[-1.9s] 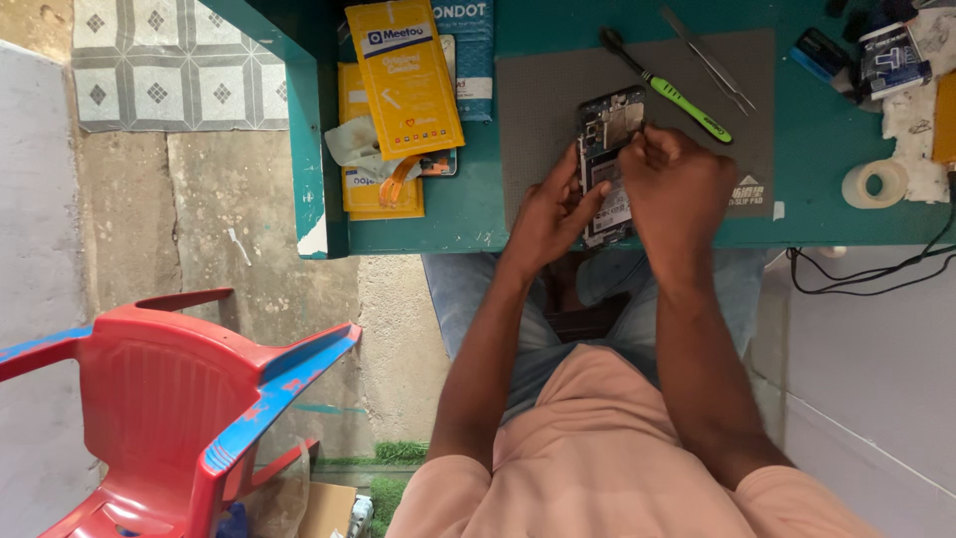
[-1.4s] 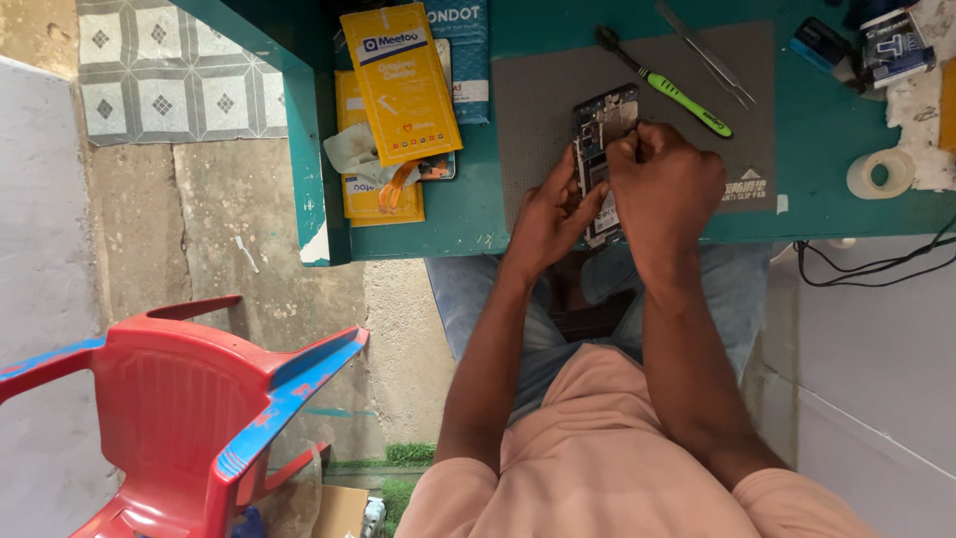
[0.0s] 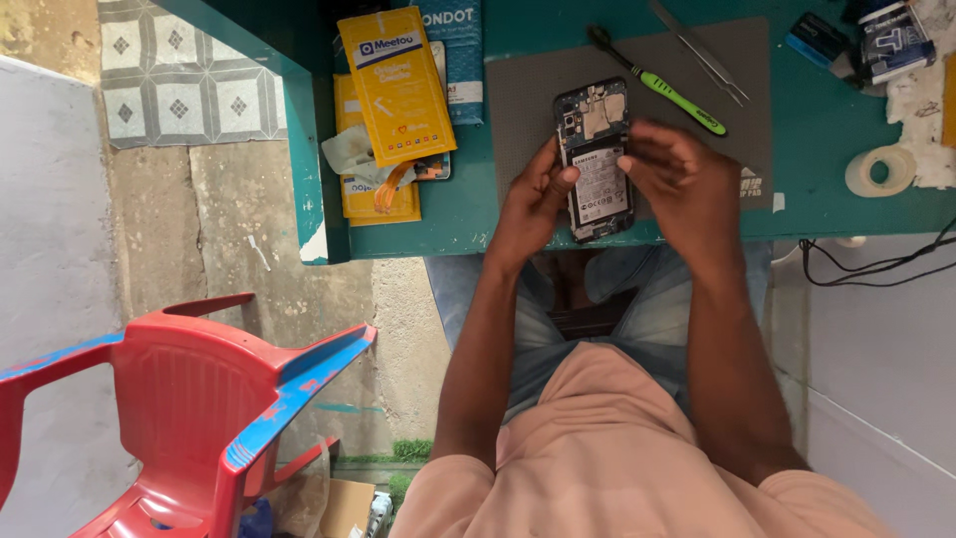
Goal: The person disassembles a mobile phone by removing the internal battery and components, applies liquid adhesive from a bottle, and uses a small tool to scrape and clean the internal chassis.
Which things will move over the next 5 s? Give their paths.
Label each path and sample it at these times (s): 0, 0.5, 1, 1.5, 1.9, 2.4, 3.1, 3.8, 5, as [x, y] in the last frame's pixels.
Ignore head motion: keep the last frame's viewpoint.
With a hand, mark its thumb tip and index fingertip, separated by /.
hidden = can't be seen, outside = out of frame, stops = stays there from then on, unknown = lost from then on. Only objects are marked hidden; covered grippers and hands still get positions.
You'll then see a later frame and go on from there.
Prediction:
opened smartphone chassis: [595, 160] [593, 156] [591, 154] [589, 152] [588, 152] [587, 150] [569, 149] [550, 148] [560, 128]
flat phone battery: [599, 184] [592, 186] [588, 186] [603, 179] [644, 170] [737, 148] hidden hidden [493, 125]
left hand: [575, 169]/[575, 125] [567, 166]/[569, 126] [567, 165]/[573, 126] [562, 157]/[566, 120] [560, 156]/[564, 120] [556, 154]/[558, 119] [532, 153]/[535, 122] [507, 156]/[517, 118] [525, 149]/[525, 112]
right hand: [626, 160]/[641, 127] [588, 159]/[593, 143] [590, 159]/[597, 152] [606, 154]/[612, 146] [688, 139]/[681, 134] [828, 113]/[783, 97] [643, 149]/[657, 111] [562, 125]/[555, 81] [642, 171]/[623, 160]

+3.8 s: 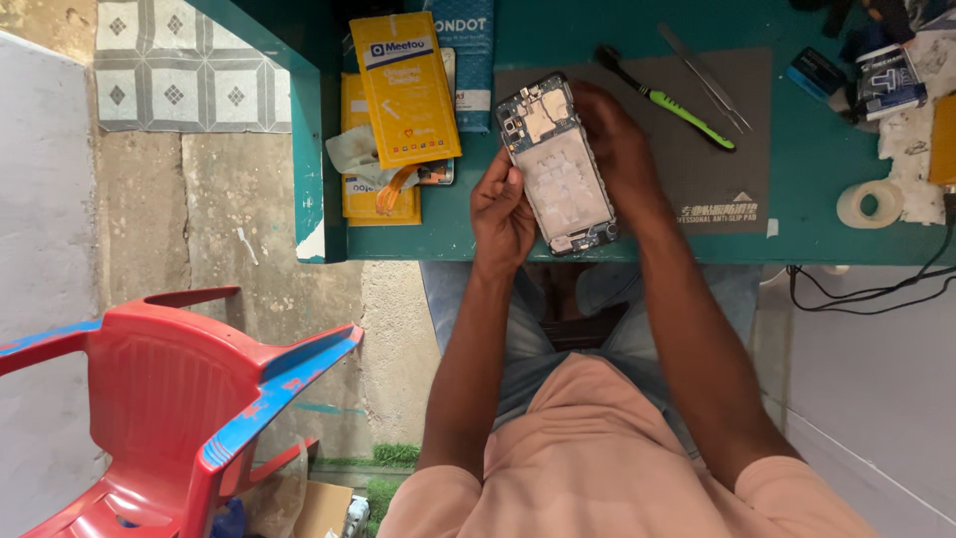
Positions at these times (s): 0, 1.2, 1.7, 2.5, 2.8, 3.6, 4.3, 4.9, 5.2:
opened smartphone chassis: [557, 163] [568, 144] [570, 141] [568, 140] [564, 141] [553, 144] stops
left hand: [514, 168]/[526, 131] [533, 162]/[533, 126] [548, 167]/[544, 130] [548, 164]/[544, 130] [544, 161]/[536, 130] [556, 169]/[523, 121] [571, 181]/[521, 122] stops
right hand: [570, 142]/[567, 98] [646, 193]/[627, 181] [628, 195]/[624, 181] [627, 193]/[623, 173] [635, 184]/[637, 164] unknown

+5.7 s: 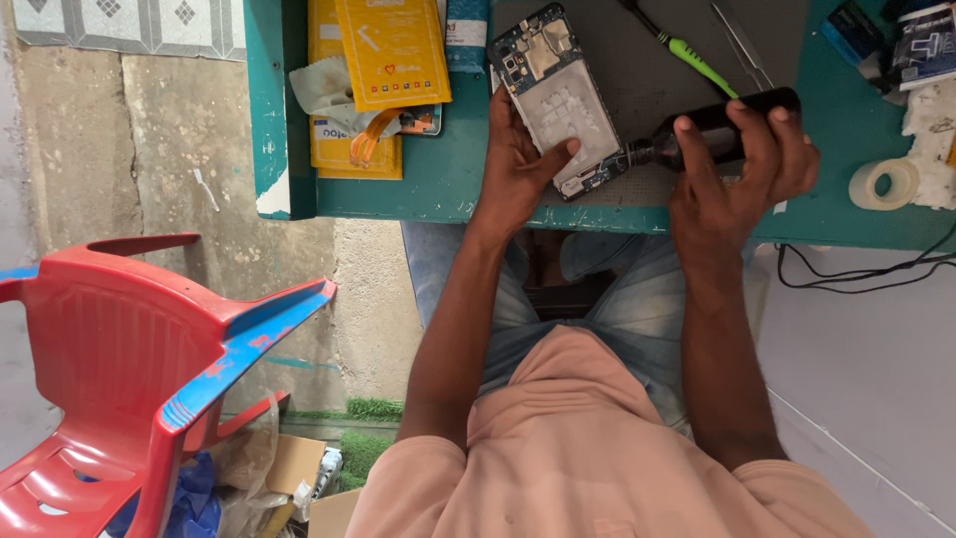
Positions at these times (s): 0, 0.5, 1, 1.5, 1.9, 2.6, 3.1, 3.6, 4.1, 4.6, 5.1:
opened smartphone chassis: [556, 102] [557, 102] [558, 102] [558, 103] [562, 100] [559, 102] [554, 102] [548, 89] [541, 80] stops
dark bottle with white label: [720, 130] [722, 130] [722, 132] [725, 130] [883, 59] [877, 17] [857, 21] stops
green and black toothbrush: [684, 49] [684, 49] [684, 49] [684, 49] [684, 49] [684, 49] [677, 57] [699, 150] [688, 150] [701, 131] [699, 123]
left hand: [576, 146]/[524, 69] [577, 146]/[525, 69] [577, 146]/[525, 69] [576, 147]/[524, 70] [577, 145]/[529, 68] [578, 147]/[518, 62] [575, 147]/[522, 80] [577, 155]/[520, 69] [574, 169]/[506, 61] stops
right hand: [701, 145]/[675, 129] [701, 148]/[675, 132] [698, 148]/[673, 134] [710, 153]/[703, 117] [819, 93]/[938, 61] [815, 50]/[954, 20] [693, 77]/[684, 44] [664, 156]/[677, 121] [651, 160]/[644, 143] [663, 145]/[634, 147] [656, 131]/[633, 138]

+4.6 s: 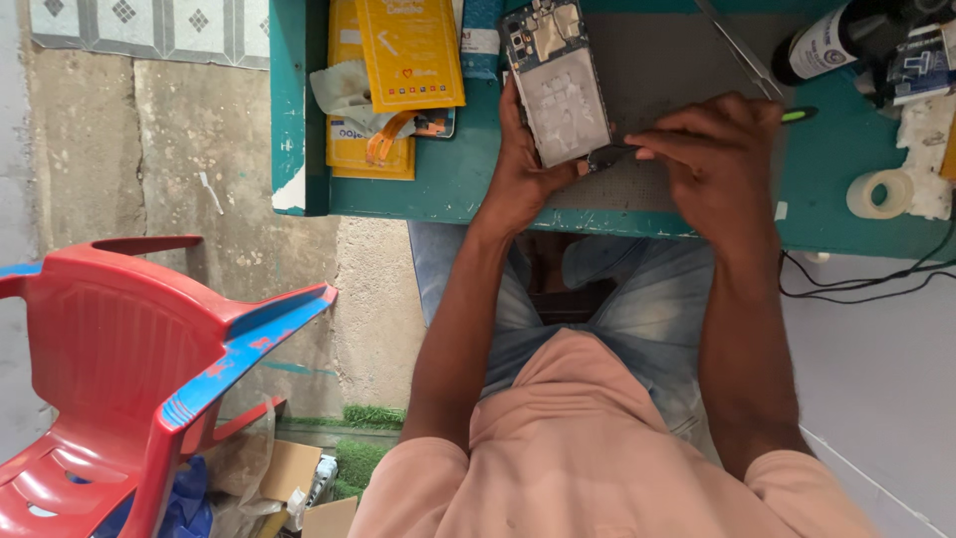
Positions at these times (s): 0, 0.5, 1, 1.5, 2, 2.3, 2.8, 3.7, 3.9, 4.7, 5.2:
right hand: [666, 147]/[639, 149] [659, 135]/[638, 141] [663, 133]/[638, 140] [659, 138]/[636, 143] [692, 138]/[657, 126] [638, 149]/[627, 132] [646, 142]/[629, 136] [650, 138]/[626, 135] [650, 137]/[629, 134] [665, 132]/[653, 123] [654, 141]/[626, 131]

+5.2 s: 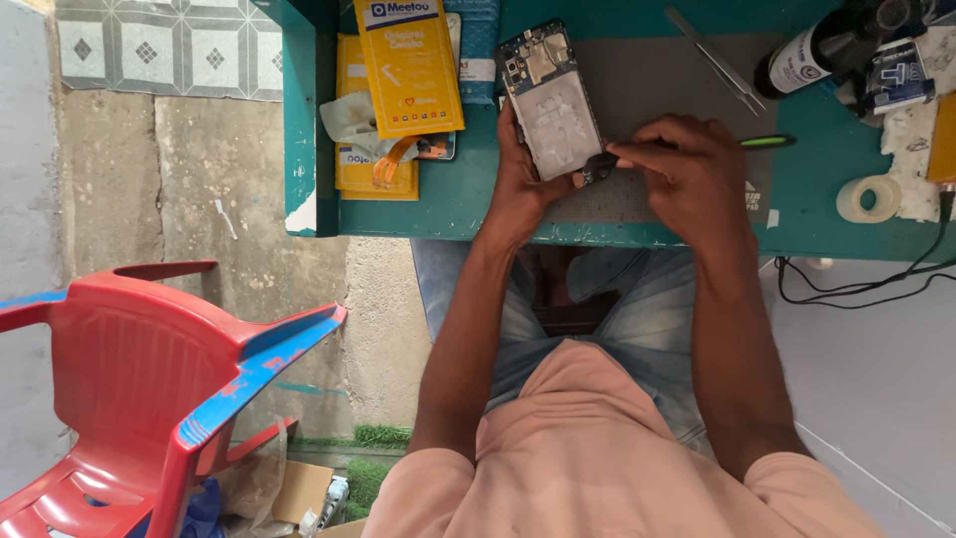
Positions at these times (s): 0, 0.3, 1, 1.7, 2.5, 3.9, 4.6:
green and black toothbrush: [690, 152] [694, 146] [698, 144] [643, 190] [637, 183] [628, 187] [618, 186]
right hand: [642, 155]/[614, 146] [644, 153]/[616, 148] [641, 154]/[615, 147] [607, 174]/[613, 146] [609, 164]/[607, 153] [604, 169]/[596, 158] [602, 168]/[595, 158]

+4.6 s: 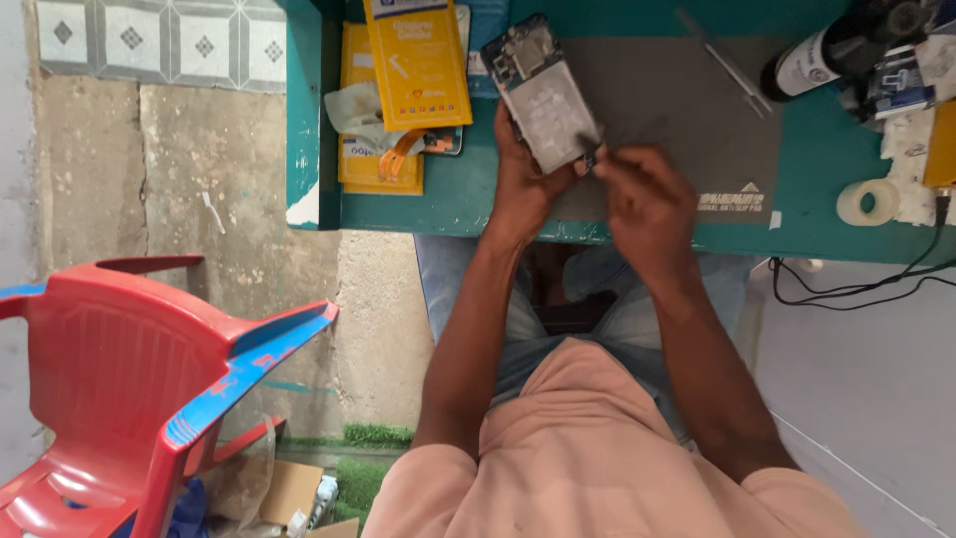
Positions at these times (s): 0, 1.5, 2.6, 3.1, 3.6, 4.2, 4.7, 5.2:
opened smartphone chassis: [542, 99] [544, 115] [577, 118] [582, 112] [584, 105] [589, 115] stops
green and black toothbrush: [627, 181] [706, 198] [709, 180] [710, 168] [709, 166] [714, 165] [710, 167] [705, 164]
left hand: [580, 167]/[515, 85] [585, 176]/[518, 97] [600, 189]/[551, 95] [600, 183]/[547, 88] [600, 185]/[546, 86] [600, 194]/[556, 96] stops
right hand: [612, 162]/[605, 152] [677, 178]/[671, 149] [665, 150]/[676, 126] [664, 143]/[674, 119] [668, 134]/[678, 117] [686, 132]/[694, 112] [679, 138]/[686, 119] [685, 153]/[688, 109]

